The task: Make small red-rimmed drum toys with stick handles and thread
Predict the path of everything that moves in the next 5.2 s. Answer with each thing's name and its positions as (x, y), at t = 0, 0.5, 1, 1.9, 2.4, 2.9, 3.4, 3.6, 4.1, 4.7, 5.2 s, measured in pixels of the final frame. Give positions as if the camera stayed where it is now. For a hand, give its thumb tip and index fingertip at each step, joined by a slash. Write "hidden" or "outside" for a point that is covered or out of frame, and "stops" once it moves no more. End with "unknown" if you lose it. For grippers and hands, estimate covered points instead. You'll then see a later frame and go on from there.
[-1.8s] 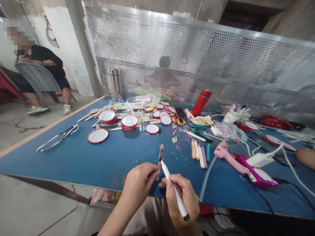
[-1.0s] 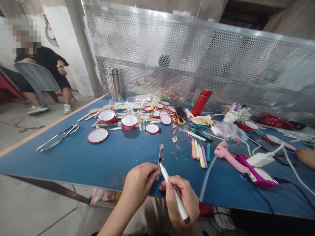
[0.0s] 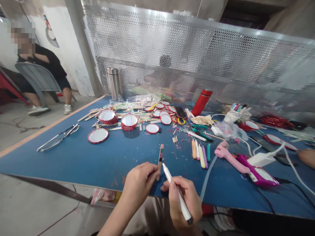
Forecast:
right hand: (173, 182)/(170, 181) (173, 183)/(171, 181) (171, 183)/(168, 182) (169, 184)/(166, 185) (171, 184)/(168, 184) (170, 184)/(166, 187) (169, 184)/(166, 187) (172, 183)/(168, 183) (170, 184)/(167, 184) (172, 183)/(171, 180) (170, 183)/(170, 178)

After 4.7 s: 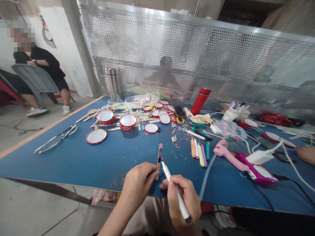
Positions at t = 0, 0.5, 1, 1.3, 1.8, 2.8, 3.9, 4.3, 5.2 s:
white marker with black end: (175, 190) (174, 188) (179, 192) (182, 184) (178, 179) (171, 180) (171, 180) (175, 180) (174, 183)
wooden craft stick with colored stripes: (159, 160) (159, 160) (161, 159) (162, 156) stops
left hand: (156, 171)/(158, 177) (156, 170)/(158, 176) (157, 169)/(157, 176) (158, 164)/(158, 173) (158, 164)/(159, 172) stops
right hand: (171, 182)/(170, 179) (169, 182)/(169, 178) (177, 183)/(174, 182) (178, 179)/(179, 175) (172, 175)/(173, 171) (167, 177)/(166, 173) (166, 177)/(166, 171) (170, 176)/(171, 172) (170, 178)/(169, 174)

